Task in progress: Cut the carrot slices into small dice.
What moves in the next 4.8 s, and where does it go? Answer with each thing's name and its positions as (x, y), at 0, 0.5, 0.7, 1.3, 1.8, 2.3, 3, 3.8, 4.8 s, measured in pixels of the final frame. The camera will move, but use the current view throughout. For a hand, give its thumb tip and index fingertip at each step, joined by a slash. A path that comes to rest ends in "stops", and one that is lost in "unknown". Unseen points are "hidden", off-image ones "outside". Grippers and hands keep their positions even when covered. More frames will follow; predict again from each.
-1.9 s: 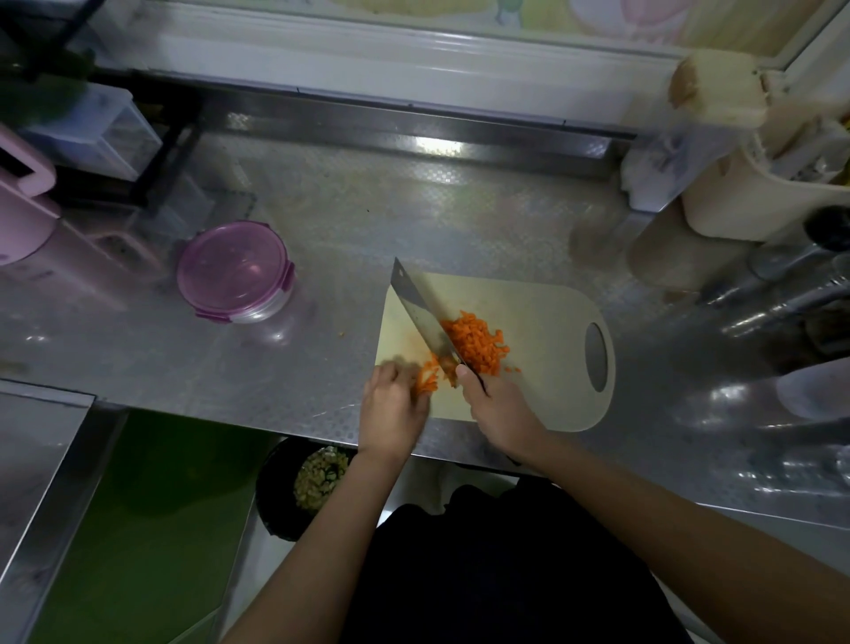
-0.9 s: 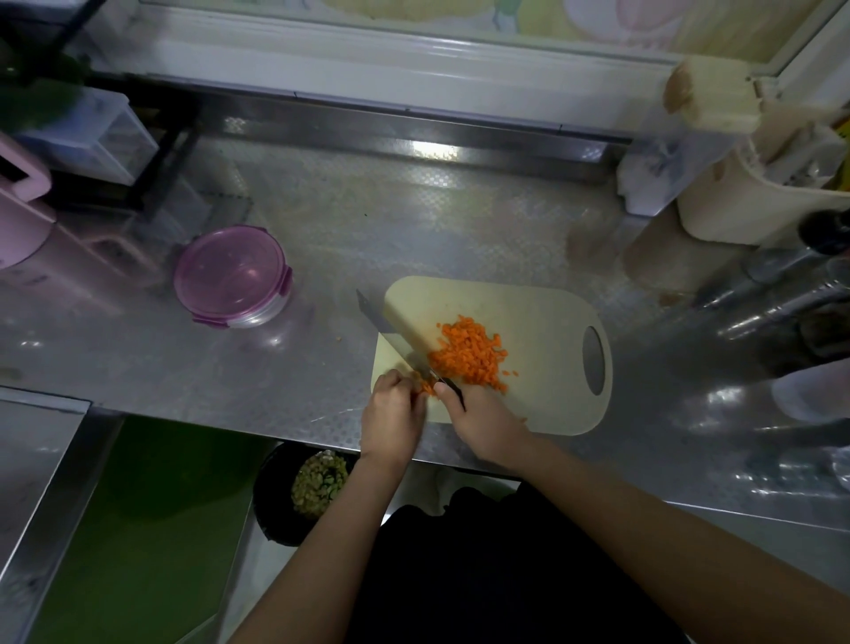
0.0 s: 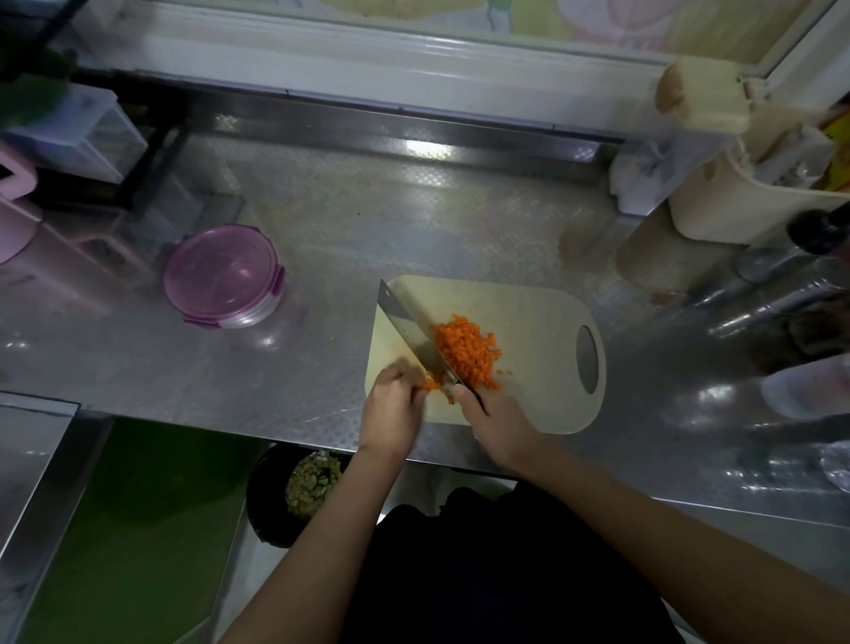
cleaver with black handle: (425, 349) (418, 354) (417, 347) (438, 338) (426, 349) (433, 339) (422, 353) (448, 329) (499, 331)
left hand: (421, 390)/(420, 381) (420, 388)/(419, 387) (421, 387)/(422, 385) (434, 388)/(431, 374) (425, 382)/(424, 378) (424, 388)/(426, 381) (414, 396)/(414, 391) (415, 377)/(412, 382) (429, 359)/(427, 331)
right hand: (456, 385)/(461, 412) (446, 384)/(455, 407) (445, 377)/(460, 413) (460, 371)/(479, 405) (450, 383)/(449, 403) (454, 371)/(467, 406) (447, 386)/(449, 400) (468, 356)/(480, 393) (511, 338)/(508, 382)

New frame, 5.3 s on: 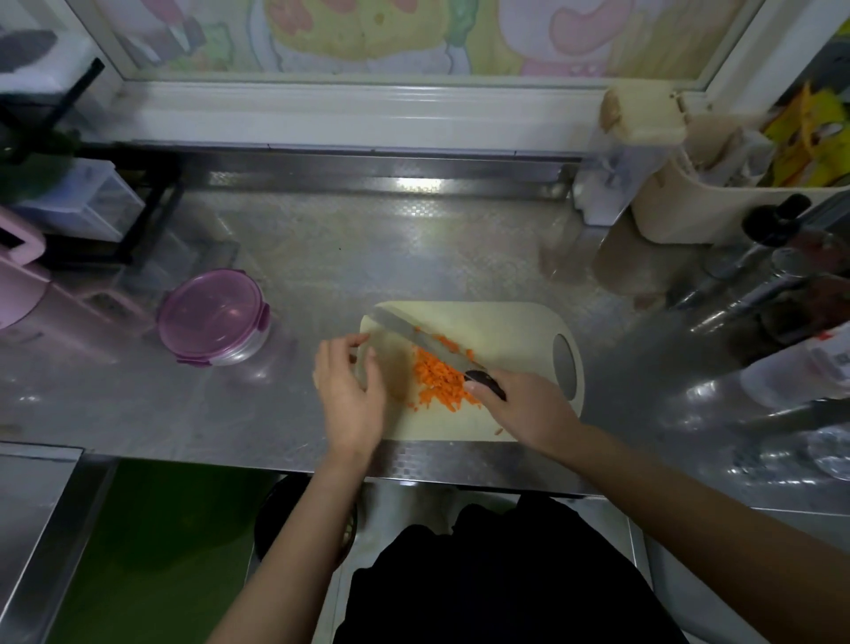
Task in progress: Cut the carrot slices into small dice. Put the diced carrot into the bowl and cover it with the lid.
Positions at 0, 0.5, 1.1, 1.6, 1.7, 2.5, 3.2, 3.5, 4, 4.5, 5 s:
cleaver with black handle: (445, 355) (426, 382) (459, 396) (489, 401) (493, 388) (590, 353) (572, 330) stops
round purple clip lid: (210, 315) (210, 315) (210, 315) (210, 315) (210, 315) (210, 315) (210, 315) (210, 315) (225, 323) (275, 348) (280, 352)
clear plastic bowl: (219, 331) (219, 331) (219, 331) (219, 331) (219, 331) (219, 331) (219, 331) (219, 331) (236, 334) (282, 357) (288, 362)
left hand: (366, 349)/(368, 338) (460, 405)/(473, 377) (448, 408)/(456, 370) (410, 345)/(415, 322) (400, 346)/(405, 330) (423, 399)/(417, 383) (396, 402)/(401, 359) (235, 359)/(228, 349) (219, 353)/(202, 365) (275, 378)/(263, 390) (288, 383)/(276, 400)
right hand: (467, 379)/(486, 398) (463, 416)/(466, 398) (468, 418)/(483, 406) (504, 429)/(514, 420) (520, 418)/(528, 407) (584, 407)/(586, 395) (419, 348)/(417, 333) (316, 309)/(322, 323) (259, 312)/(276, 330) (308, 322)/(323, 336) (309, 323)/(325, 337)

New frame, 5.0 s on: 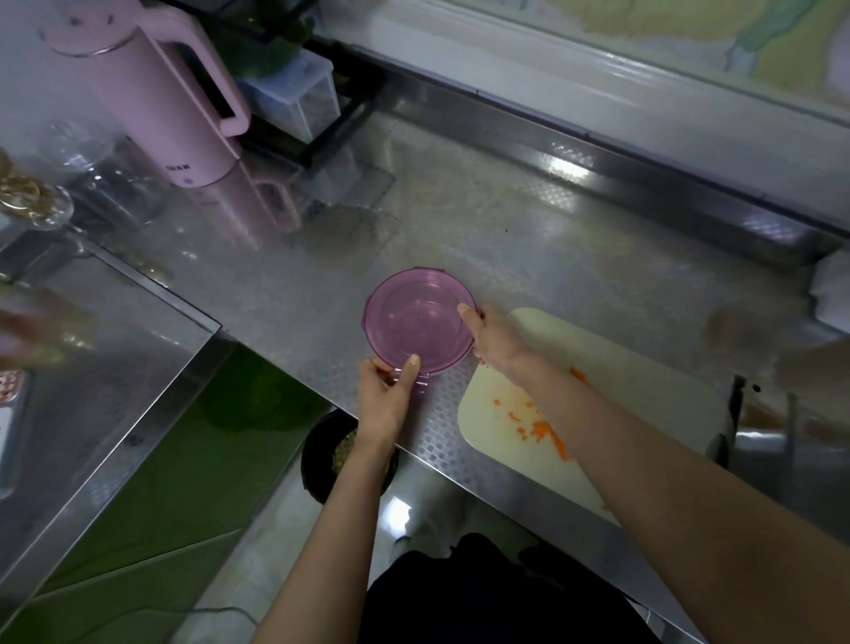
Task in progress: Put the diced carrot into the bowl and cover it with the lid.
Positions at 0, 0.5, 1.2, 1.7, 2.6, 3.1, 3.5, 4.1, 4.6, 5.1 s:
round purple clip lid: (420, 320) (429, 337) (432, 352) (434, 370) (430, 368) (450, 316) (460, 266) (433, 261) stops
clear plastic bowl: (421, 331) (428, 347) (432, 359) (435, 374) (424, 371) (430, 362) (415, 363) (401, 366) stops
left hand: (417, 355)/(398, 365) (394, 310)/(384, 332) (413, 304)/(408, 322) (413, 334)/(408, 332) (392, 289)/(410, 306) (396, 332)/(390, 347) (365, 335)/(367, 329) (408, 321)/(408, 287) (537, 333)/(540, 301) (534, 368)/(530, 307)
right hand: (457, 302)/(462, 320) (461, 309)/(477, 321) (447, 306)/(448, 309) (439, 316)/(452, 315) (480, 352)/(476, 359) (518, 293)/(508, 295) (486, 280)/(487, 281) (536, 323)/(555, 296) (605, 382)/(623, 374) (597, 381)/(620, 373)

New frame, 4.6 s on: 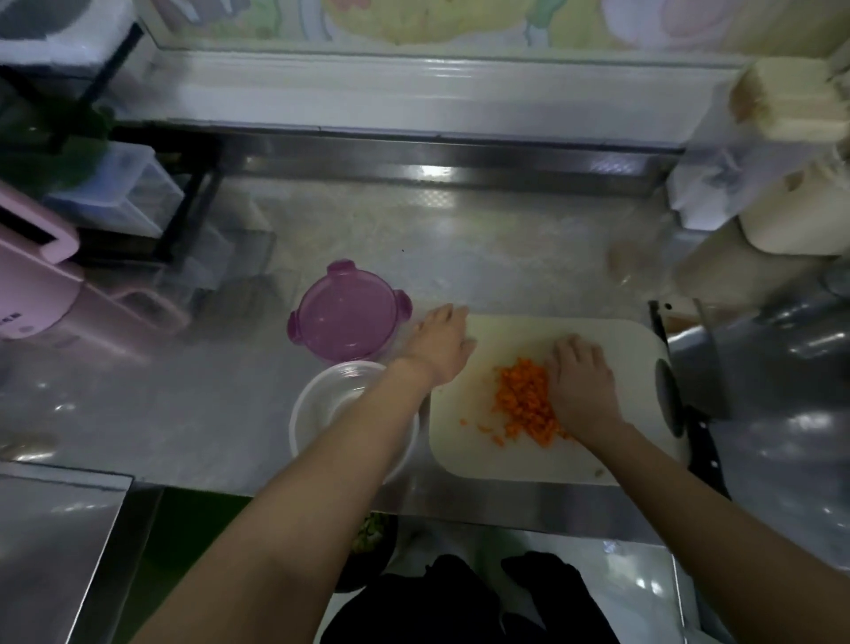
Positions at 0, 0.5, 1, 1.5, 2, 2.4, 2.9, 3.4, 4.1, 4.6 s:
diced carrot pieces: (526, 401) (526, 401) (529, 403) (483, 325) (394, 324) (367, 335) (357, 329) (344, 347) (354, 337) (366, 340)
pale yellow cutting board: (558, 400) (558, 406) (540, 403) (493, 310) (405, 303) (389, 307) (368, 298) (357, 300) (374, 282) (375, 292)
left hand: (473, 338)/(464, 306) (484, 372)/(457, 314) (456, 311)/(456, 321) (353, 295)/(376, 300) (263, 337)/(285, 334) (273, 322)/(264, 292) (339, 348)/(346, 314) (325, 313)/(330, 281) (339, 347)/(353, 327) (363, 384)/(373, 365)
right hand: (551, 358)/(562, 342) (544, 360)/(560, 342) (555, 345)/(551, 330) (559, 334)/(562, 323) (460, 355)/(455, 343) (439, 368)/(428, 354) (427, 355)/(422, 334) (419, 357)/(415, 337) (428, 345)/(428, 327) (430, 359)/(425, 336)

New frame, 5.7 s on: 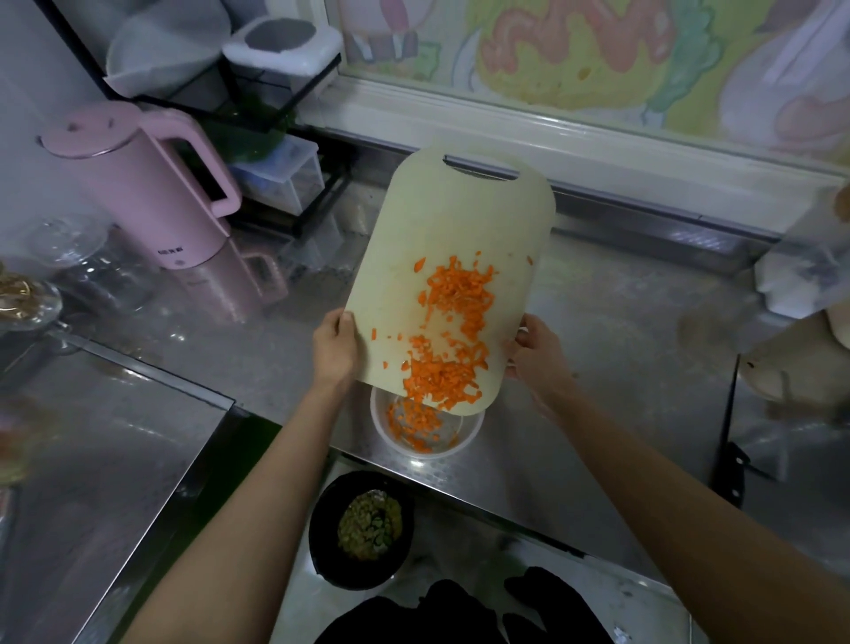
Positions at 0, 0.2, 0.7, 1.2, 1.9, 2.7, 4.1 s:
diced carrot pieces: (449, 335) (446, 336) (437, 329) (440, 338) (428, 370) (434, 364) (423, 410)
pale yellow cutting board: (452, 281) (444, 284) (431, 269) (439, 276) (436, 279) (438, 275) (425, 256)
left hand: (346, 315)/(358, 319) (335, 319)/(352, 323) (325, 322)/(337, 302) (330, 322)/(344, 303) (327, 326)/(341, 306) (324, 332)/(339, 311) (324, 329)/(334, 305)
right hand: (502, 340)/(500, 322) (488, 343)/(497, 318) (455, 298)/(472, 258) (445, 280)/(459, 240) (407, 328)/(406, 281) (433, 310)/(434, 272) (425, 320)/(434, 282)

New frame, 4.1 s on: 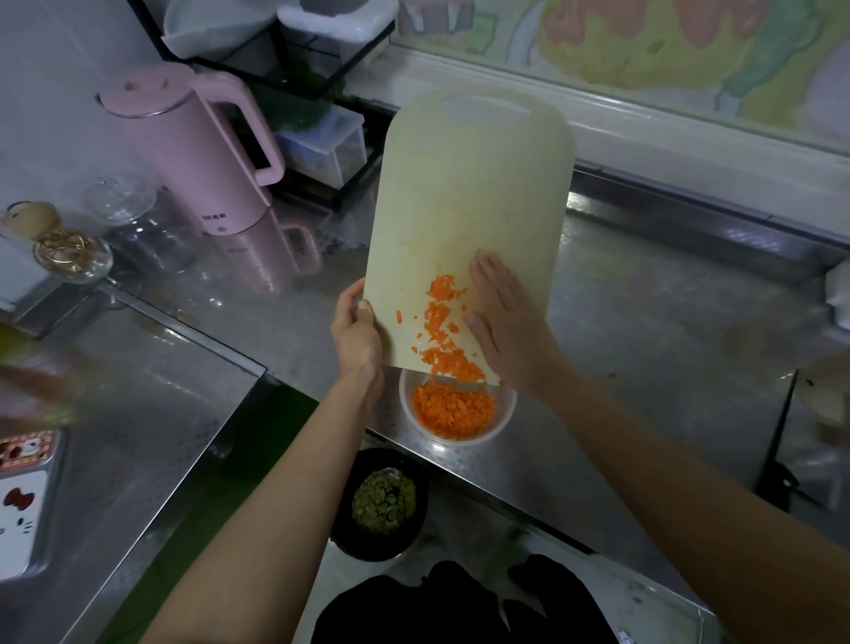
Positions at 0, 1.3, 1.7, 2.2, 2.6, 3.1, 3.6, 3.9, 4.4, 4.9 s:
pale yellow cutting board: (467, 239) (497, 237) (490, 230) (486, 225) (495, 249) (589, 303) (716, 402) (730, 436) (747, 437) (747, 447)
left hand: (359, 305)/(371, 282) (385, 300)/(395, 278) (381, 298)/(391, 274) (381, 297)/(389, 275) (389, 304)/(398, 283) (478, 329)/(491, 306) (573, 433)/(581, 398) (581, 443)/(586, 406) (582, 445)/(588, 407) (571, 439)/(590, 411)
right hand: (464, 305)/(475, 266) (427, 350)/(416, 315) (460, 385)/(438, 357) (456, 415)/(427, 382) (500, 365)/(491, 344) (657, 374)/(634, 372) (814, 475)/(780, 477) (826, 515)/(799, 511) (747, 481)/(754, 448) (615, 483)/(603, 448)

